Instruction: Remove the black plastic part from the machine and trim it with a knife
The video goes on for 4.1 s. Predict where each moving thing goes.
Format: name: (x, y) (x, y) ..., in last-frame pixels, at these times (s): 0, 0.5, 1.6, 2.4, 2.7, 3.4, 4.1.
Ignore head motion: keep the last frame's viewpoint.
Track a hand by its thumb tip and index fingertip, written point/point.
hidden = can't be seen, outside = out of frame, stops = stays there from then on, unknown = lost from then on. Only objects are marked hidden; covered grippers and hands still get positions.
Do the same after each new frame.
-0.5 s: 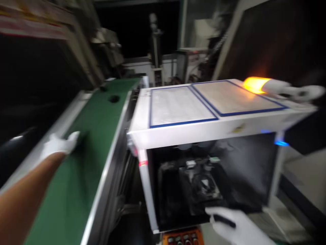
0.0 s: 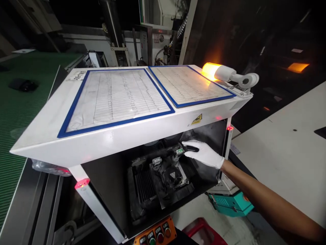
small black plastic lid: (191, 148) (195, 154) (216, 195) (208, 187) (192, 151) hidden hidden
right hand: (185, 153)/(182, 144) (192, 156)/(188, 148) (219, 195)/(208, 187) (214, 178)/(203, 177) (192, 149)/(187, 142) (185, 153)/(177, 149) (182, 155)/(177, 153)

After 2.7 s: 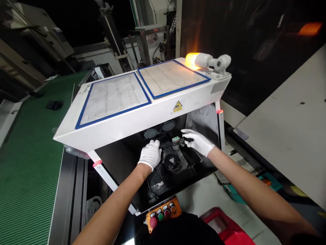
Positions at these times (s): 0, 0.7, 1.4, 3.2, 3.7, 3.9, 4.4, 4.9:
right hand: (182, 136)/(180, 131) (180, 141)/(173, 138) (178, 143)/(173, 142) unknown

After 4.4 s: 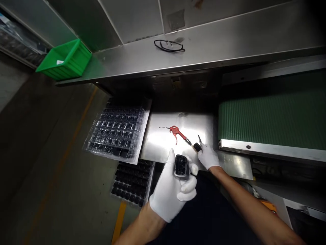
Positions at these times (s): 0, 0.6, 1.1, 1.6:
black plastic case shell: (181, 166) (160, 155) (154, 152) (159, 166)
left hand: (174, 149)/(189, 165) (156, 142)/(162, 147) (152, 143)/(157, 145) (159, 157)/(167, 151)

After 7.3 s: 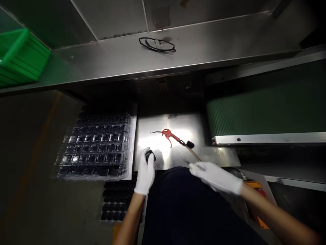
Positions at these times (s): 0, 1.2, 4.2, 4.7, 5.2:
black plastic case shell: (150, 157) (161, 175) (179, 175) (172, 182) (172, 180)
trimming knife: (197, 166) (193, 187) (194, 156) (211, 178) (179, 210)
left hand: (152, 155)/(150, 149) (160, 170)/(165, 167) (180, 161)/(192, 162) (162, 159)/(171, 166) (155, 156)/(174, 169)
right hand: (191, 169)/(195, 177) (185, 182)/(176, 179) (181, 164)/(179, 160) (192, 181)/(183, 176) (185, 202)/(173, 204)

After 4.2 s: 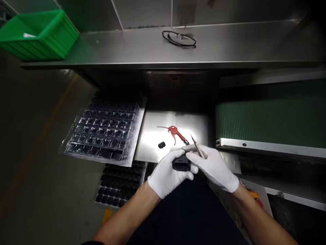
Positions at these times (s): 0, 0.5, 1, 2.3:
black plastic case shell: (181, 163) (174, 167) (175, 165) (166, 158)
trimming knife: (199, 148) (216, 163) (178, 191) (201, 151)
left hand: (185, 150)/(196, 152) (168, 146)/(176, 153) (162, 142)/(178, 156) (161, 143)/(172, 145)
right hand: (185, 153)/(182, 151) (196, 165)/(188, 160) (185, 186)/(174, 186) (197, 150)/(192, 161)

